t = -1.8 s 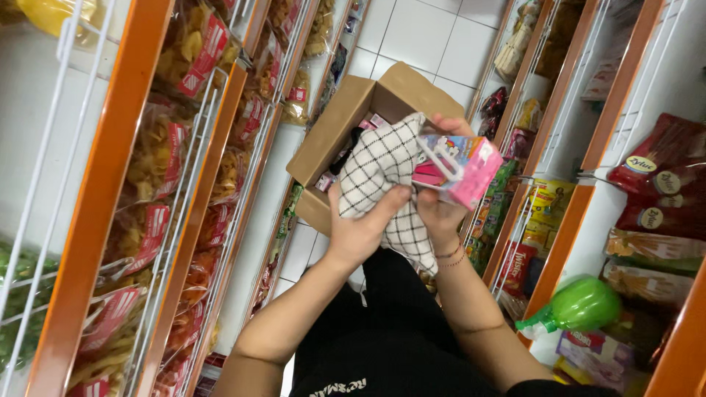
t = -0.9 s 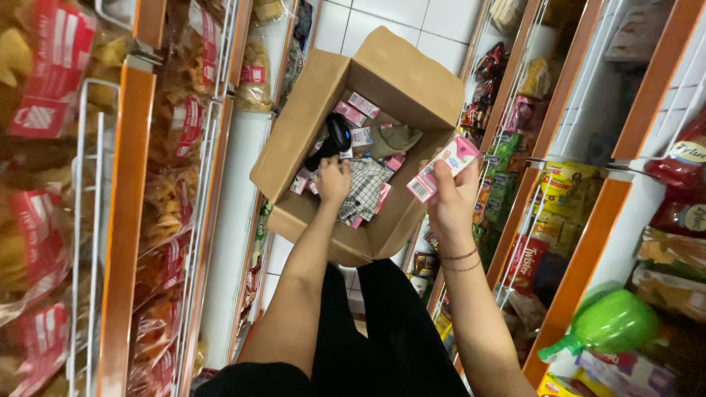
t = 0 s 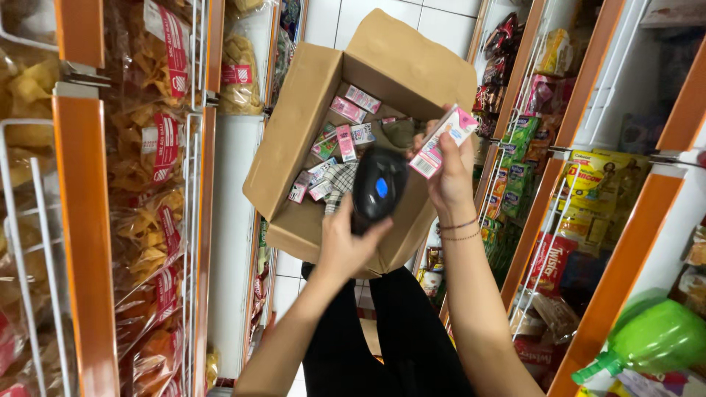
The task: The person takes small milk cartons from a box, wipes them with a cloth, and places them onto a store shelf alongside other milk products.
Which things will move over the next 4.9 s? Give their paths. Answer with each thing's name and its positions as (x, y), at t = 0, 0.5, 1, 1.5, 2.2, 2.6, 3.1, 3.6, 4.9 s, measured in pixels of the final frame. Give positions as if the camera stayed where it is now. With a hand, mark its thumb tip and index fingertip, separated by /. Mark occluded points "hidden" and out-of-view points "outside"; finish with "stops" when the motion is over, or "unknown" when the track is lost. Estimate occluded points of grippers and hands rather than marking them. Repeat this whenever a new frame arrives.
pink and white Ultra Mimi Kids carton: (442, 141) (419, 140) (430, 151) (398, 164) hidden hidden hidden hidden hidden
black barcode scanner: (377, 190) (377, 222) (341, 135) (331, 140) stops
left hand: (389, 220)/(371, 197) (386, 257)/(370, 226) (341, 163)/(328, 135) (356, 174)/(359, 152) unknown
right hand: (444, 134)/(446, 107) (420, 135)/(421, 102) (424, 145)/(436, 123) (399, 174)/(404, 132) unknown

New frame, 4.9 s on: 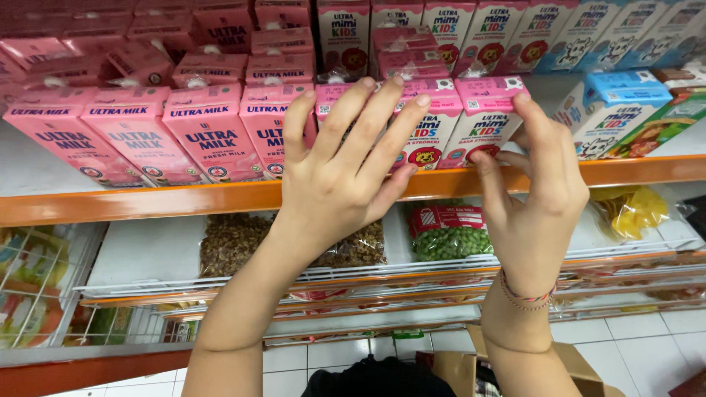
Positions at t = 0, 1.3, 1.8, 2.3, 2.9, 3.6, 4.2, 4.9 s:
pink and white Ultra Mimi Kids carton: (483, 121) hidden hidden hidden hidden hidden (495, 136) (495, 136)
pink Ultra Milk carton: hidden hidden hidden outside outside (604, 368) (355, 284) outside
left hand: (400, 161)/(410, 106) outside outside outside outside (569, 387)/(578, 341) (320, 342)/(318, 265) outside
right hand: (477, 151)/(518, 107) outside outside outside outside (596, 391)/(611, 354) (368, 305)/(379, 245) (108, 200)/(24, 153)

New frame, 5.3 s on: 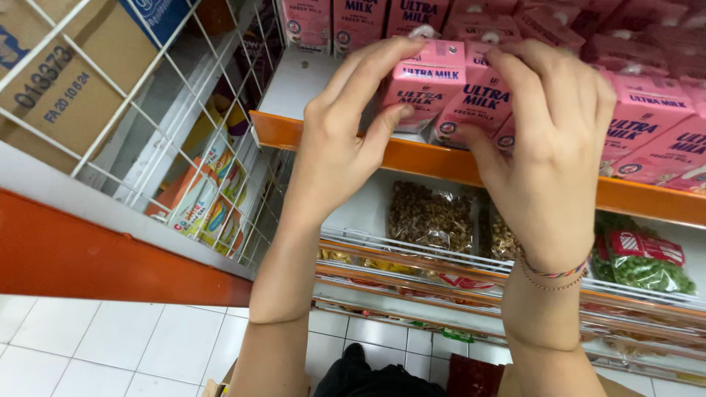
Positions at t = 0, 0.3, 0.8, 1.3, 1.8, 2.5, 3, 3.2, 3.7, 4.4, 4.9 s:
left hand: (401, 108)/(405, 55) (405, 102)/(400, 42) (403, 99)/(401, 43) (507, 179)/(518, 157) outside outside outside outside outside outside outside
right hand: (472, 138)/(497, 74) (488, 119)/(506, 80) (483, 122)/(500, 78) (551, 174)/(600, 147) outside outside outside outside outside outside outside

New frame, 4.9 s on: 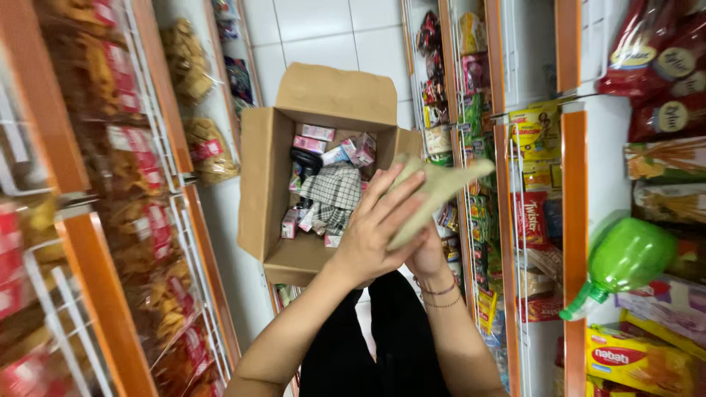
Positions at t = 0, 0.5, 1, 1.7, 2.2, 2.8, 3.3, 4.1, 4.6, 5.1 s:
white checkered cloth: (333, 193) (333, 193) (333, 193) (333, 193) (333, 193) (333, 193) (333, 193) (333, 193) (333, 193) (342, 178)
pink Ultra Milk carton: (414, 209) (391, 237) (346, 292) (286, 354) (347, 290) (336, 330) (263, 338) (431, 211) (449, 208) (434, 200)
olive green cloth: (428, 193) (391, 244) (266, 278) (200, 310) (280, 305) (226, 318) (191, 311) (334, 217) (349, 147) (345, 147)
left hand: (420, 240)/(421, 193) (408, 352)/(396, 308) outside outside (262, 393)/(242, 357) outside/(176, 396) outside (310, 211)/(321, 203) (360, 154)/(331, 136) (343, 188)/(333, 172)
right hand: (423, 212)/(400, 189) (406, 290)/(375, 238) (379, 352)/(321, 275) outside/(243, 372) (323, 382)/(328, 309) outside/(299, 336) outside/(240, 368) (470, 217)/(399, 188) (470, 201)/(425, 182) (431, 196)/(428, 169)

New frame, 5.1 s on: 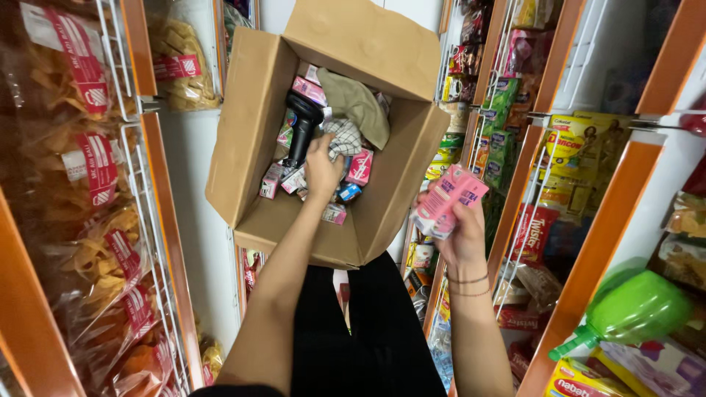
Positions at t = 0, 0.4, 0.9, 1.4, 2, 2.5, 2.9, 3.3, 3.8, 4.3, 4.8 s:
white checkered cloth: (342, 141) (370, 182) (340, 256) outside outside outside outside outside outside (302, 291) (346, 188)
pink Ultra Milk carton: (449, 202) (403, 189) (391, 261) (340, 358) outside outside outside outside outside (395, 378) (418, 169)
left hand: (341, 155)/(334, 133) (399, 225)/(361, 159) (371, 323)/(353, 258) outside/(244, 385) outside outside outside outside outside (310, 297)/(244, 256) (338, 156)/(319, 141)
right hand: (456, 204)/(456, 167) (410, 205)/(414, 155) (404, 267)/(395, 207) (330, 382)/(312, 302) outside outside outside outside outside outside/(402, 333) (399, 176)/(415, 148)

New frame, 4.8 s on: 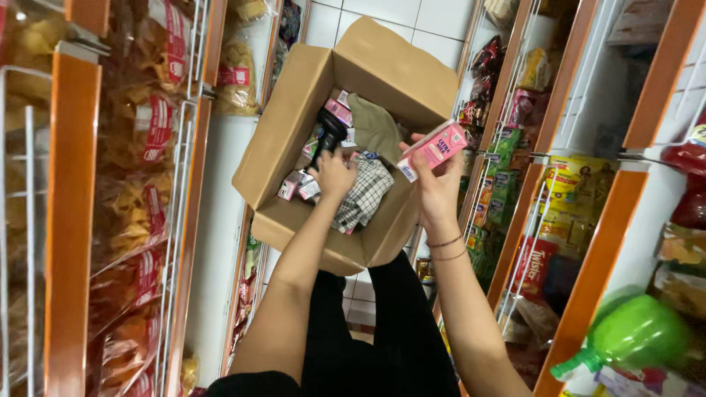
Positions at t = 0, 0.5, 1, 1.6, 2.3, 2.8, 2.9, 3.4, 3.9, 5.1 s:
black barcode scanner: (329, 132) (335, 130) (386, 198) (351, 154) (339, 141) (339, 141) (339, 141) (339, 141) (339, 141) hidden
pink Ultra Milk carton: (432, 150) (421, 141) (430, 118) (432, 131) (389, 149) (139, 392) outside outside hidden hidden
left hand: (355, 161)/(340, 147) (344, 147)/(319, 136) (396, 237)/(372, 203) (356, 188)/(336, 150) (372, 191)/(358, 149) outside outside outside unknown
right hand: (416, 152)/(431, 134) (407, 147)/(417, 128) (419, 122)/(422, 105) (417, 136)/(434, 114) (406, 161)/(398, 114) outside/(156, 293) outside outside unknown

